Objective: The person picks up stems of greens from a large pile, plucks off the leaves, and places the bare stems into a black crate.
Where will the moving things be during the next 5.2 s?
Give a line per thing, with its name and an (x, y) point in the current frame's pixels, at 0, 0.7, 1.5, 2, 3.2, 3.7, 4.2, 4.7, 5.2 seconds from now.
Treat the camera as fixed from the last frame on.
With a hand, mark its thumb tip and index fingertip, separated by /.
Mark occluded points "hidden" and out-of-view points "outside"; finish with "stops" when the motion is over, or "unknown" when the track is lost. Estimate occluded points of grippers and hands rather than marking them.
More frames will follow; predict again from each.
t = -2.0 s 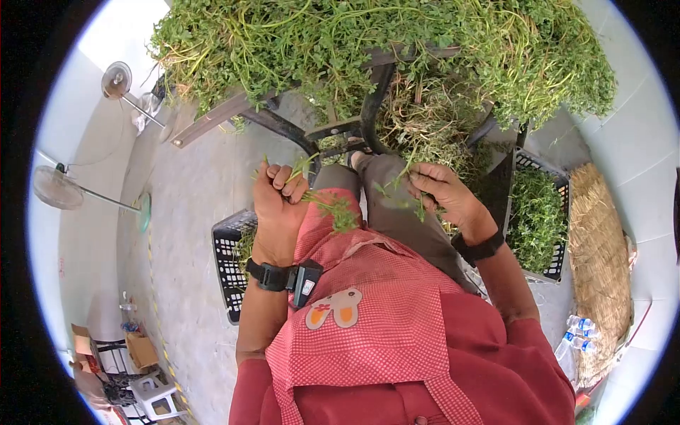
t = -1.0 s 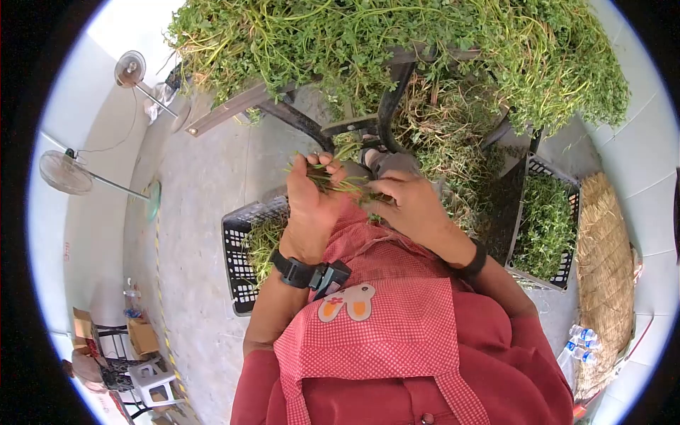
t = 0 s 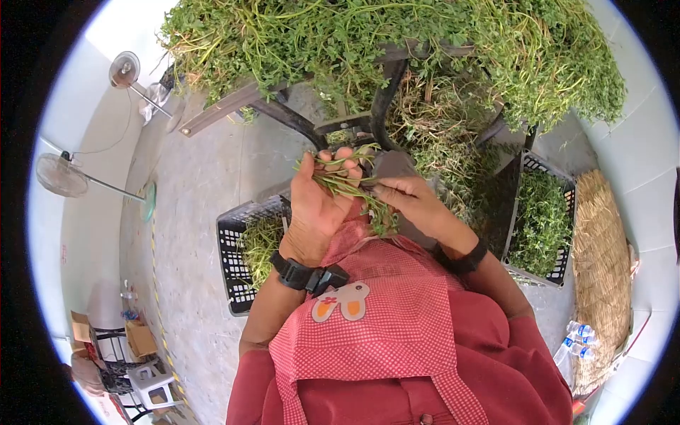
bunch of green stems: (342, 183) (344, 189) (343, 186) (313, 177) (325, 177) (350, 183) (355, 188) (372, 184) (362, 180)
left hand: (305, 155)/(324, 159) (306, 153)/(317, 169) (306, 154)/(319, 170) (285, 151)/(293, 170) (297, 150)/(303, 169) (328, 148)/(356, 149) (340, 149)/(374, 146) (351, 154)/(373, 170) (340, 153)/(351, 173)
right hand: (375, 191)/(365, 189) (372, 202)/(363, 207) (367, 206)/(365, 205) (364, 269)/(357, 263) (528, 158)/(525, 154) (405, 175)/(399, 160) (374, 194)/(363, 182) (390, 189)/(395, 174) (413, 175)/(411, 174)

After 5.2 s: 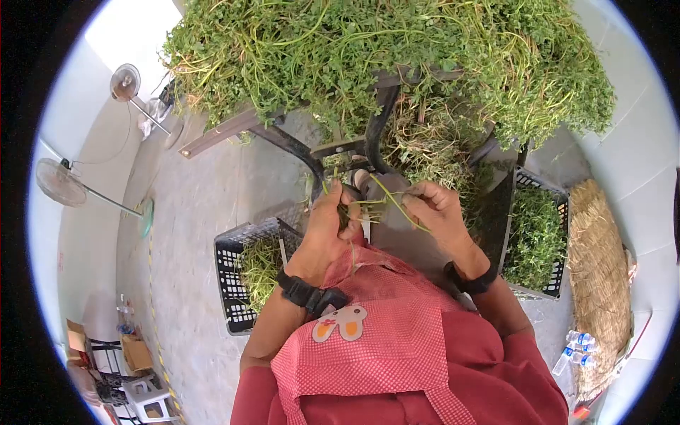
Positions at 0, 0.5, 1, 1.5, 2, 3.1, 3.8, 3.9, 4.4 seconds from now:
bunch of green stems: (357, 206) (367, 216) (373, 225) (370, 217) (367, 222) (361, 211) (363, 209) (362, 208) (363, 214)
left hand: (336, 180)/(346, 199) (367, 191)/(382, 201) (380, 198)/(387, 213) (367, 196)/(376, 203) (372, 199)/(380, 205) (343, 184)/(361, 202) (337, 184)/(364, 197) (336, 182)/(363, 195) (342, 185)/(358, 206)
right hand: (405, 201)/(403, 199) (398, 214)/(398, 214) (392, 221)/(398, 221) (401, 210)/(393, 212) (380, 223)/(380, 222) (372, 220)/(374, 224) (376, 219)/(369, 210) (378, 222)/(365, 211) (367, 221)/(361, 215)

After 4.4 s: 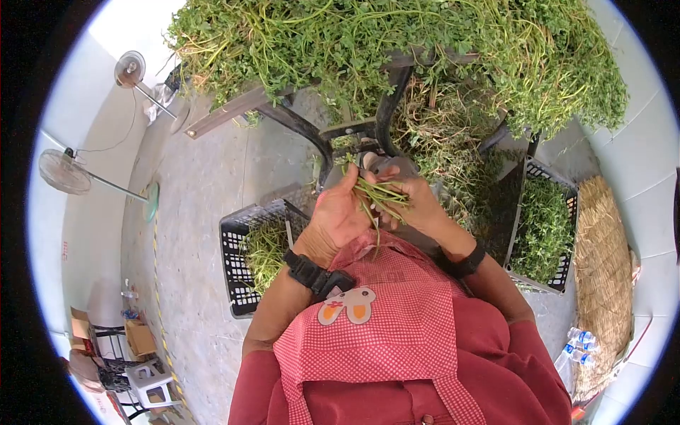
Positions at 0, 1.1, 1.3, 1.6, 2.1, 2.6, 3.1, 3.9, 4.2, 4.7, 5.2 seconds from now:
bunch of green stems: (374, 194) (363, 202) (366, 201) (355, 201) (344, 203) (222, 202) hidden hidden hidden hidden hidden
left hand: (353, 164)/(369, 186) (339, 155)/(343, 188) (343, 156)/(347, 191) (333, 155)/(336, 186) (320, 159)/(327, 188) (220, 191)/(231, 202) (235, 253)/(243, 256) (273, 229)/(281, 233) (280, 220)/(285, 225) (295, 210)/(301, 213) (301, 209)/(310, 209)
right hand: (378, 202)/(371, 195) (399, 197)/(393, 184) (382, 201)/(377, 185) (386, 200)/(383, 190) (392, 193)/(392, 188) (431, 190)/(432, 186) (446, 164)/(440, 163) (484, 119)/(460, 127) (491, 120)/(462, 123) (470, 126)/(451, 125) (440, 133)/(414, 136)

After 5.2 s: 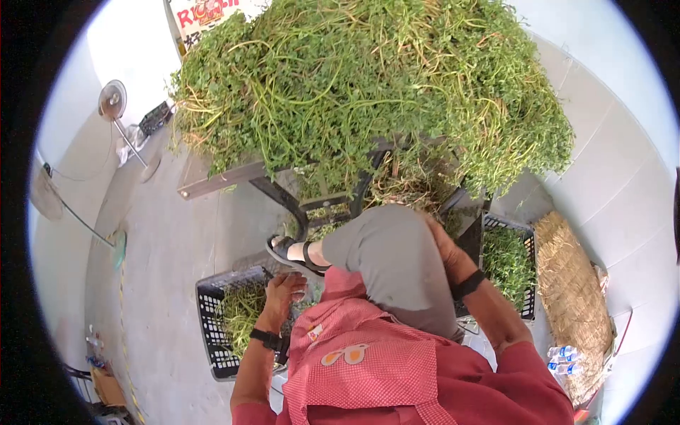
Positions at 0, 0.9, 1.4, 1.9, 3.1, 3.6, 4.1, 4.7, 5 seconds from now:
forked green stem: hidden hidden hidden (370, 138) (355, 214) (368, 213) (372, 218) (364, 215) (365, 217)
left hand: (294, 277)/(301, 276) (297, 256)/(306, 258) (321, 207)/(329, 207) (378, 204)/(385, 207) (343, 209)/(354, 209) (353, 202)/(363, 199) (365, 206)/(375, 205) (344, 201)/(354, 200) (354, 205)/(363, 206)
right hand: (420, 210)/(397, 213) (382, 119)/(388, 127) (378, 134)/(384, 119) (381, 146)/(386, 138) (387, 216)/(380, 209) (396, 226)/(394, 231) (401, 231)/(402, 231) (404, 227)/(398, 230) (407, 225)/(408, 229)

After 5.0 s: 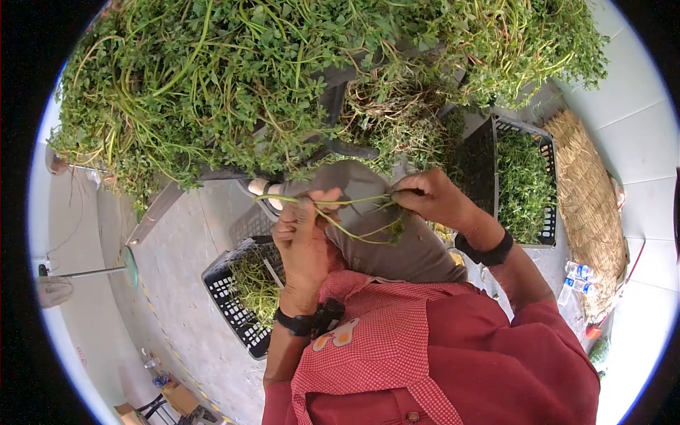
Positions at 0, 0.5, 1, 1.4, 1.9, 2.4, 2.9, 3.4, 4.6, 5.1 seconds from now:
forked green stem: (334, 208) (331, 209) (336, 213) (329, 210) (325, 212) (285, 253) hidden hidden hidden hidden
left hand: (311, 205)/(325, 199) (300, 202)/(317, 191) (319, 213)/(334, 204) (300, 205)/(315, 194) (302, 208)/(320, 200) (282, 245)/(292, 242) (235, 282)/(240, 279) (258, 282)/(266, 280) (290, 279)/(297, 276) (294, 275)/(299, 273)
right hand: (400, 197)/(403, 199) (401, 192)/(395, 185) (395, 194)/(393, 188) (397, 196)/(395, 194) (392, 218)/(390, 209) (514, 158)/(526, 145) (535, 21)/(527, 23) unknown

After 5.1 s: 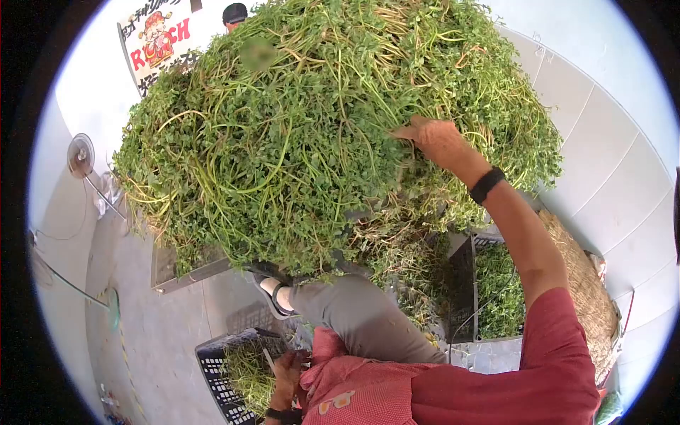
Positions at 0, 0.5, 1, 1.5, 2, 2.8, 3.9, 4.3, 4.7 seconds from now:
branching leafy stem with pale root: (404, 134) (335, 146) (291, 228) (282, 232) (261, 246) (247, 304) (345, 318) stops
left hand: (303, 356)/(307, 356) (303, 338)/(308, 335) (297, 269)/(302, 258) (250, 254)/(260, 247) (216, 276)/(225, 266) (197, 329)/(199, 308) (308, 312)/(312, 301) (323, 310)/(327, 301) (314, 306)/(321, 300)
right hand: (421, 138)/(401, 134) (349, 154)/(348, 142) (310, 223)/(308, 216) (346, 191)/(323, 172) (354, 185)/(323, 158) (387, 140)/(387, 106) (371, 306)/(354, 291) (351, 318)/(348, 301) (358, 299)/(355, 298)

